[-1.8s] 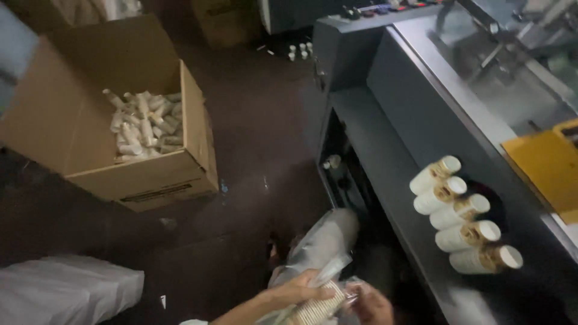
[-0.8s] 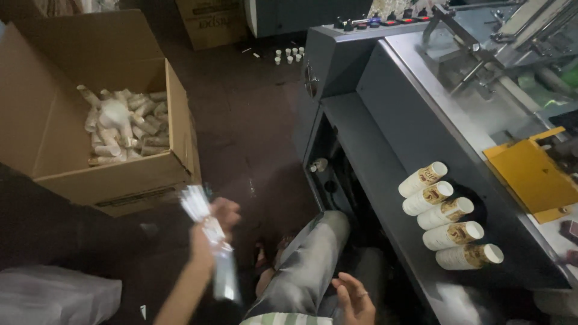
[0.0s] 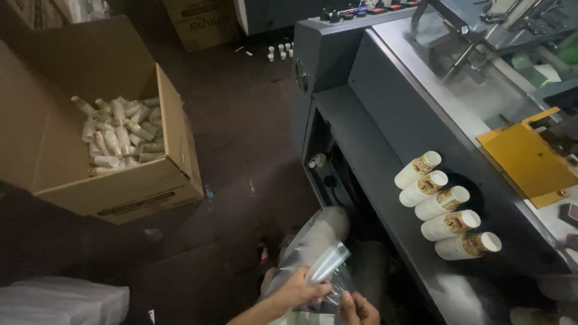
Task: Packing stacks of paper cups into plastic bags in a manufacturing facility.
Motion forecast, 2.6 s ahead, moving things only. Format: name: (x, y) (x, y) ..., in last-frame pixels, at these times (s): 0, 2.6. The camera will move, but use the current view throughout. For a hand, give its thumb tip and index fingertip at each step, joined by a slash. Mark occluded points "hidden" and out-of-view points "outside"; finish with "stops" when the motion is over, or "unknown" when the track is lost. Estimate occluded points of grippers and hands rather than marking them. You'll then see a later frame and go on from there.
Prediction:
bundle of clear plastic bags: (325, 266) (350, 267)
clear plastic bag: (338, 293) (354, 303)
left hand: (329, 292)/(325, 283) (355, 285)/(352, 282)
right hand: (346, 296)/(344, 301) (377, 299)/(374, 303)

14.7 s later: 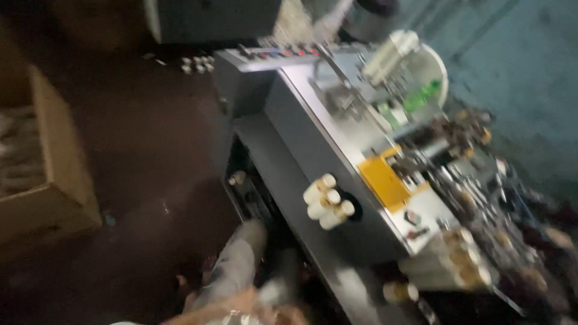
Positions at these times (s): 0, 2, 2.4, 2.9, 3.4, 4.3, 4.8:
bundle of clear plastic bags: (271, 293) hidden (226, 252) (195, 233) (304, 219) (279, 247) (251, 272)
stack of paper cups: (336, 215) hidden (233, 279) hidden hidden hidden hidden

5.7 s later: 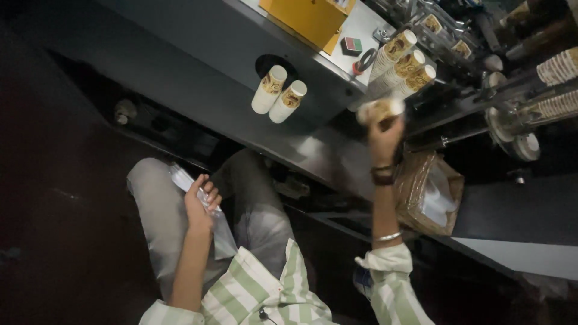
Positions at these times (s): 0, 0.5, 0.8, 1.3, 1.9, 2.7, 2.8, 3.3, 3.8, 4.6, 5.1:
short stack of paper cups: (379, 111) (412, 54) hidden hidden hidden hidden hidden hidden hidden hidden hidden
tall stack of paper cups: (406, 88) (406, 88) (384, 96) (343, 117) (313, 112) (326, 93) (332, 90) (370, 116) (323, 124) (371, 124) (391, 129)
right hand: (371, 110)/(390, 99) (397, 59)/(439, 45) (360, 100)/(375, 100) (321, 136)/(347, 119) (302, 119)/(318, 104) (308, 108)/(325, 95) (310, 106)/(328, 89) (341, 125)/(373, 107) (314, 128)/(332, 112) (358, 124)/(396, 111) (376, 128)/(406, 117)

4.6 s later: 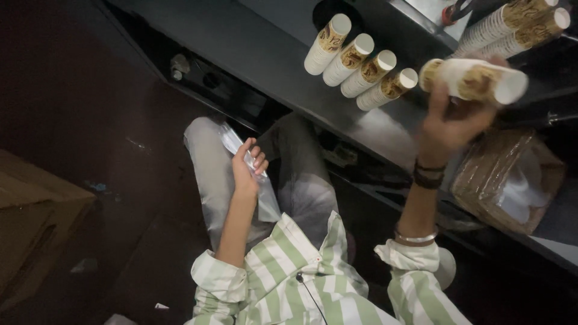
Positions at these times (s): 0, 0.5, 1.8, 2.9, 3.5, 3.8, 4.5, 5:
tall stack of paper cups: (471, 81) (480, 97) hidden hidden hidden hidden hidden hidden
tall stack of paper cups: (515, 40) (515, 40) (449, 92) (450, 137) (439, 115) (442, 113) (511, 125) (452, 103)
right hand: (441, 85)/(500, 71) (458, 94)/(504, 83) (407, 108)/(435, 86) (436, 140)/(475, 128) (424, 123)/(450, 109) (429, 119)/(455, 107) (478, 123)/(531, 124) (421, 115)/(456, 102)

